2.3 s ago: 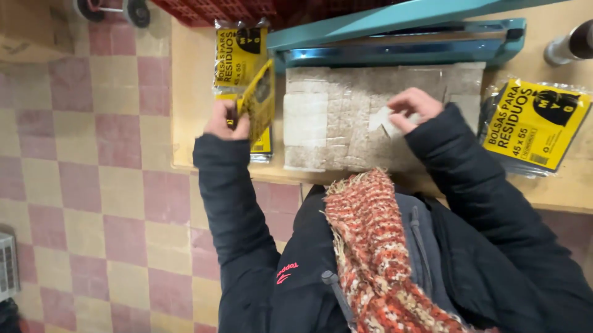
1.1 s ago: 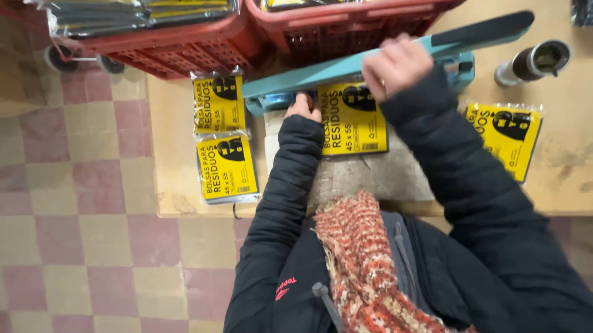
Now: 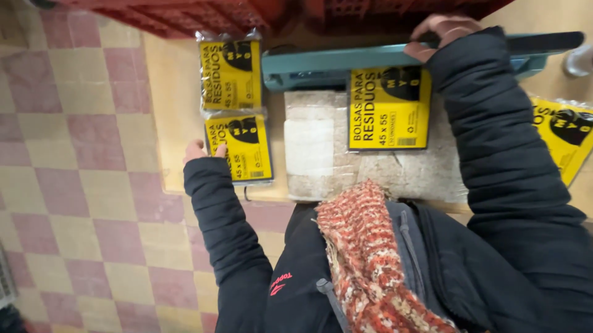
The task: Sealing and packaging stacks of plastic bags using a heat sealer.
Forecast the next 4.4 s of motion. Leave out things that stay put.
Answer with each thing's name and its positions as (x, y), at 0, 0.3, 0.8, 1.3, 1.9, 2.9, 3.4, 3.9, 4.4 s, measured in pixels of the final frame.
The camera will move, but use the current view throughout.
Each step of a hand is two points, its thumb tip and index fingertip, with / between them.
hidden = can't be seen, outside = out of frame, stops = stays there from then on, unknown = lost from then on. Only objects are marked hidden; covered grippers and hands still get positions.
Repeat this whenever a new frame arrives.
teal heat sealer: (403, 63) (407, 63) (414, 63) (411, 52) (411, 52) (411, 52) (407, 47) (406, 58) (402, 58)
yellow garbage bag pack: (389, 108) (389, 108) (389, 108) (390, 103) (534, 146) (554, 144) stops
yellow garbage bag pack: (238, 148) (238, 151) (246, 146) (246, 146) (289, 176) (382, 98) (381, 99) (389, 106) (389, 106)
left hand: (221, 147)/(201, 143) (221, 144)/(205, 141) (221, 132)/(216, 136) (218, 131)/(212, 131) (245, 158)/(244, 156) (343, 76)/(338, 74) (343, 77)/(339, 75) (326, 103)/(320, 101) (220, 140)/(211, 139)
right hand: (408, 48)/(420, 37) (415, 49)/(425, 38) (429, 34)/(433, 25) (409, 95)/(431, 80) (559, 140)/(581, 132) (425, 53)/(430, 46) (401, 31)/(407, 15) (406, 49)/(413, 35) (416, 51)/(422, 42)

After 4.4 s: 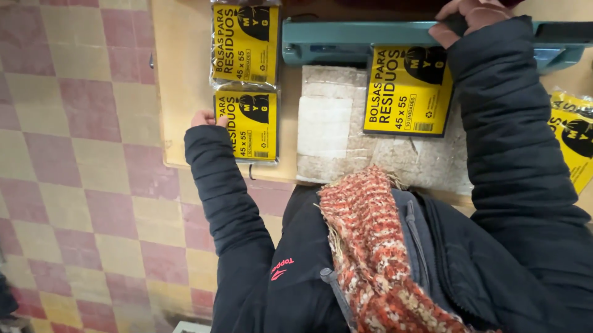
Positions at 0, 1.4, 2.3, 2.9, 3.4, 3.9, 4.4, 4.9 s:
teal heat sealer: (426, 39) (418, 23) (418, 23) (418, 23) (420, 28) (430, 15) (447, 6) (499, 50)
yellow garbage bag pack: (408, 91) (436, 81) (575, 116) stops
yellow garbage bag pack: (246, 125) (289, 105) (386, 90) (393, 80) (396, 79) (398, 74) (408, 67) (408, 74)
left hand: (224, 118)/(215, 117) (252, 120)/(250, 116) (353, 69)/(346, 69) (358, 53)/(351, 51) (357, 54)/(352, 51) (370, 59)/(357, 53) (387, 57)/(366, 43) (378, 58)/(372, 56)
right hand: (441, 33)/(449, 24) (461, 77)/(482, 64) (437, 56)/(441, 55) (449, 18)/(454, 15) (426, 13)/(435, 1) (431, 7)/outside outside (480, 24)/(483, 20)

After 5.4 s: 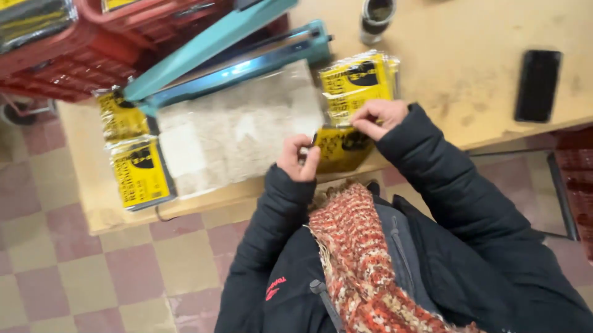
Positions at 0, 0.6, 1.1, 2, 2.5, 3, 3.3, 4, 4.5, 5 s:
stack of yellow bag packs: (359, 90) (359, 90) (316, 101) (386, 6) outside (411, 38) (487, 46) (558, 52) (576, 41) (559, 36)
yellow garbage bag pack: (343, 148) (343, 121) (340, 111) hidden hidden hidden hidden hidden hidden hidden
left hand: (317, 151)/(311, 143) (337, 158)/(336, 149) (345, 160)/(337, 157) (369, 112)/(334, 66) (323, 91)/(327, 42) (377, 84)/(376, 69) (425, 108)/(406, 63) (445, 110)/(431, 52) (446, 109)/(444, 63) (447, 102)/(447, 64)
right hand: (356, 126)/(356, 124) (339, 82)/(343, 79) (332, 102)/(335, 75) (392, 97)/(384, 71) (384, 50)/(374, 54) (409, 82)/(400, 63) (426, 83)/(418, 63) (457, 134)/(446, 114) (464, 150)/(450, 131) (466, 153)/(452, 135)

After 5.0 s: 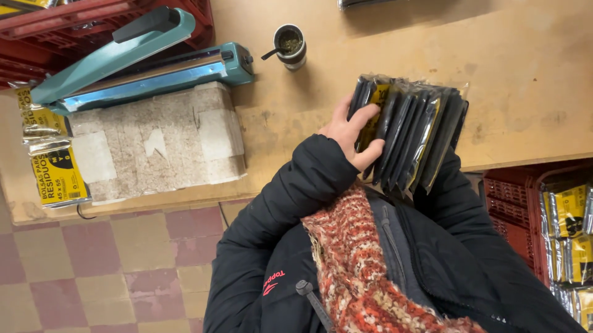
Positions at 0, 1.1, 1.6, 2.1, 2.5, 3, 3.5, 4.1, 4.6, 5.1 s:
mate cup with straw: (290, 46) (290, 46) (290, 46) (290, 46) (290, 46) (290, 46) (290, 46) (290, 46) (378, 43) (317, 101)
stack of yellow bag packs: (408, 134) (393, 123) (391, 119) (390, 113) (393, 124) (389, 106) (419, 45) outside stops
left hand: (377, 143)/(377, 107) (366, 133)/(380, 98) (373, 134)/(385, 99) (381, 136)/(382, 100) (380, 131)/(359, 90) (367, 115)/(370, 98) (384, 76)/(390, 65) (359, 138)/(357, 123) outside/(326, 327) (127, 189)/(140, 182)
right hand: (411, 184)/(401, 164) (415, 194)/(403, 175) (414, 196)/(401, 178) (392, 136)/(380, 122) (410, 127)/(398, 113) (395, 106)/(390, 91) (439, 67)/(421, 49) (462, 39)/(483, 21) (363, 64)/(389, 26) (352, 133)/(355, 60)

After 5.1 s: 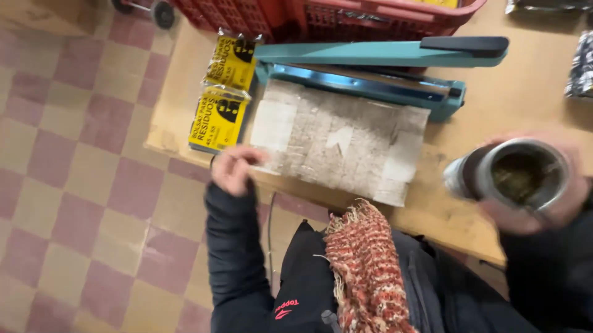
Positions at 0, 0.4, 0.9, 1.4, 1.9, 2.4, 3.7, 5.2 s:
teal heat sealer: (366, 72) (366, 72) (366, 72) (366, 72) (366, 72) (366, 72) (395, 83) (400, 83)
mate cup with straw: (510, 176) (296, 130) (273, 76) (360, 101) (536, 140) (542, 127) stops
yellow garbage bag pack: (218, 122) (218, 122) (218, 122) (223, 95) (186, 108) (291, 147) (363, 117) (369, 113)
yellow garbage bag pack: (232, 63) (232, 63) (232, 63) (232, 63) (232, 63) (232, 63) (232, 63) (254, 68)
left hand: (242, 161)/(252, 159) (218, 133)/(199, 130) (212, 122)/(194, 117) (215, 100)/(209, 97) (201, 112)/(199, 110) (262, 134)/(258, 132) (341, 94)/(338, 92) (235, 59)/(225, 59)
right hand: (495, 207)/(534, 149) (343, 216)/(337, 144) (316, 183)/(332, 120) (379, 200)/(425, 141) (531, 143)/(566, 130) (467, 155)/(496, 137) (392, 74)/(404, 68) (396, 74)/(408, 66)

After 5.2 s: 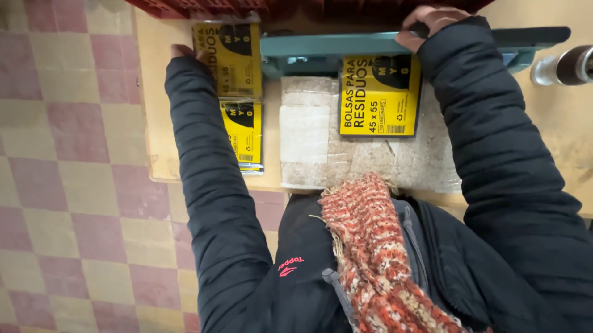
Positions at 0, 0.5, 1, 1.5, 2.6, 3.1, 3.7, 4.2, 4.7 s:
teal heat sealer: (403, 48) (399, 45) (399, 45) (399, 45) (410, 43) (404, 58) (402, 55) (410, 58) (424, 54)
yellow garbage bag pack: (378, 94) (378, 94) (439, 101) (536, 145) stops
yellow garbage bag pack: (228, 59) (221, 65) (251, 89) (386, 125) (381, 93) (385, 101) stops
yellow garbage bag pack: hidden hidden (231, 69) (231, 69) (231, 69) (231, 69) (226, 70) (281, 131) (318, 216)
left hand: (202, 52)/(191, 54) (190, 60)/(186, 60) (215, 100)/(211, 99) (344, 115)/(341, 106) (345, 78)/(341, 69) (261, 70)/(259, 69) (192, 62)/(189, 62) (231, 128)/(233, 121) (255, 183)/(257, 179)
right hand: (397, 39)/(408, 26) (412, 72)/(418, 70) (466, 98)/(477, 77) (437, 120)/(451, 95) (398, 33)/(412, 19) (403, 49)/(415, 31) (397, 48)/(409, 32) (401, 48)/(411, 37) (437, 58)/(441, 63)

